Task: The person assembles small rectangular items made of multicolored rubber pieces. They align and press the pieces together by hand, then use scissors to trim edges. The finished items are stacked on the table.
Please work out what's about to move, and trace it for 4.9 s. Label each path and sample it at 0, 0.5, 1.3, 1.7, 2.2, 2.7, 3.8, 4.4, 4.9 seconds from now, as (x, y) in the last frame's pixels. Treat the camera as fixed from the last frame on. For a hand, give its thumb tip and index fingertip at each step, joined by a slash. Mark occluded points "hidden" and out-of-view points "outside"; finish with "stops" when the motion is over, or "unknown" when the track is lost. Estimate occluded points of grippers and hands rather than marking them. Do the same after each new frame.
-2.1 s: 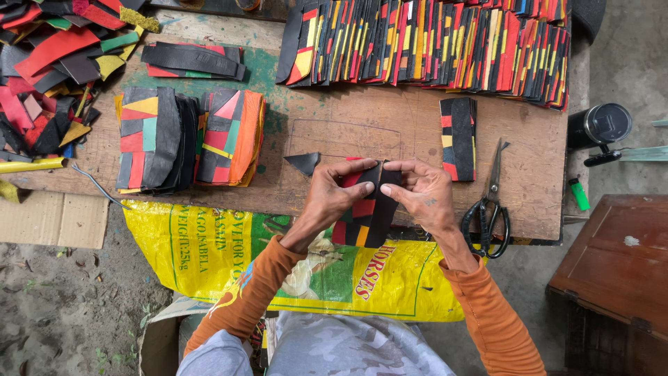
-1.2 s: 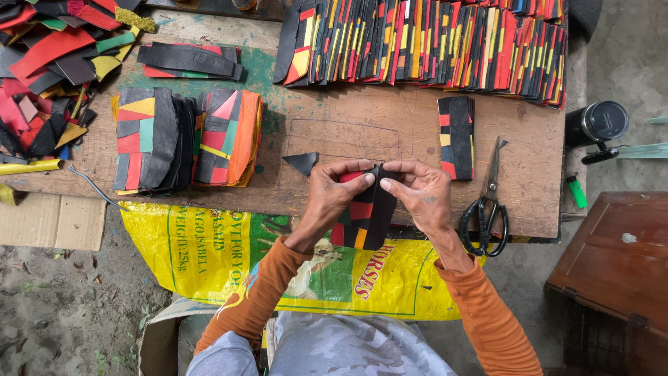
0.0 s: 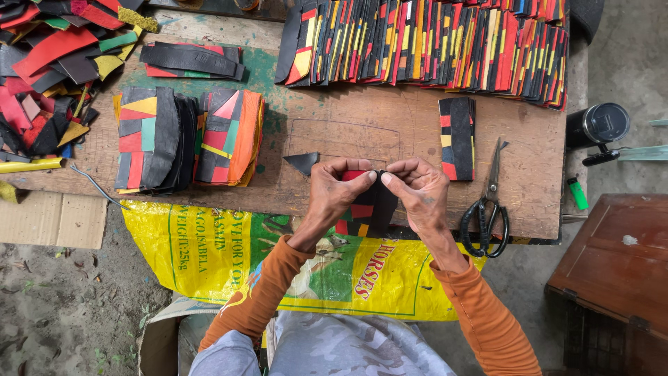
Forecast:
multicolored patchwork rubber panel: (367, 204) (367, 177) (372, 172) (373, 176) (367, 171) (355, 176) (363, 170) (360, 178) (359, 177)
small black triangular scrap: (303, 162) (303, 162) (303, 162) (311, 161) (317, 180) (311, 199) hidden hidden hidden
left hand: (372, 175)/(369, 168) (356, 176)/(340, 137) (355, 197)/(354, 164) (316, 158)/(302, 145) (334, 172)/(328, 174) (327, 194)/(324, 196) (353, 172)/(348, 178) (355, 172)/(350, 175) (353, 179)/(349, 180)
right hand: (388, 176)/(393, 168) (394, 150)/(397, 134) (377, 188)/(379, 164) (376, 221)/(379, 183) (376, 208)/(374, 194) (366, 184)/(372, 159) (372, 191)/(373, 172) stops

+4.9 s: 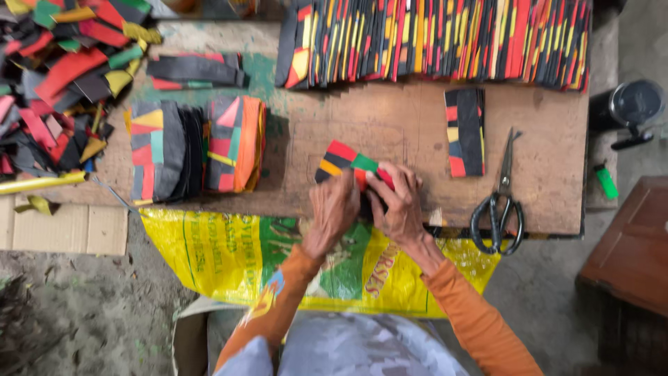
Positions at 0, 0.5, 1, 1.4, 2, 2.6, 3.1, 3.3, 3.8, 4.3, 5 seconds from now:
multicolored patchwork rubber panel: (357, 182) (360, 183) (361, 183) (361, 184) (359, 185) (346, 195) (340, 216) (339, 220) (333, 204) (331, 195) (326, 204)
small black triangular scrap: hidden hidden hidden hidden hidden (307, 178) hidden hidden hidden hidden (278, 233)
left hand: (353, 182)/(349, 184) (354, 181)/(346, 187) (353, 168)/(343, 178) (352, 165)/(342, 170) (342, 169)/(335, 173) (318, 171)/(313, 173) (353, 186)/(344, 194) (356, 186)/(346, 191) (355, 179)/(345, 185) (352, 183)/(345, 186) (294, 222)/(287, 222)
right hand: (371, 195)/(370, 177) (370, 199)/(369, 180) (373, 199)/(369, 171) (374, 198)/(365, 171) (373, 201)/(371, 163) (369, 215)/(370, 190) (362, 203)/(362, 197) (365, 201)/(363, 194) (359, 198)/(360, 193) (361, 195)/(357, 189) (346, 181)/(354, 166)

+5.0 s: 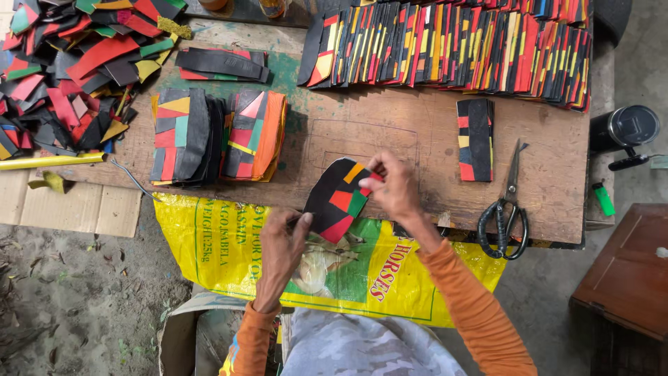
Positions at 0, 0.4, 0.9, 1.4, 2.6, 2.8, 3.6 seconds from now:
multicolored patchwork rubber panel: (340, 200) (376, 169) (388, 172) (373, 174) (186, 133) (182, 135) (262, 148)
small black triangular scrap: (293, 223) (331, 196) hidden hidden hidden (177, 135) (258, 147)
black-edged stack of patchwork panels: (187, 136) (187, 136) (187, 136) (187, 136) (187, 136) (185, 137) (263, 152)
orange-edged stack of patchwork panels: (254, 136) (254, 136) (254, 136) (254, 136) (254, 136) (254, 129) (312, 146)
left hand: (311, 213)/(303, 213) (345, 187)/(339, 190) (382, 157)/(370, 163) (349, 203)/(345, 202) (176, 127)/(176, 129) (176, 126)/(179, 131) (258, 140)/(257, 148)
right hand: (361, 178)/(370, 165) (408, 157)/(401, 144) (405, 167)/(401, 153) (404, 169)/(409, 143) (322, 149)/(334, 129) (260, 123)/(287, 115) (313, 149)/(337, 119)

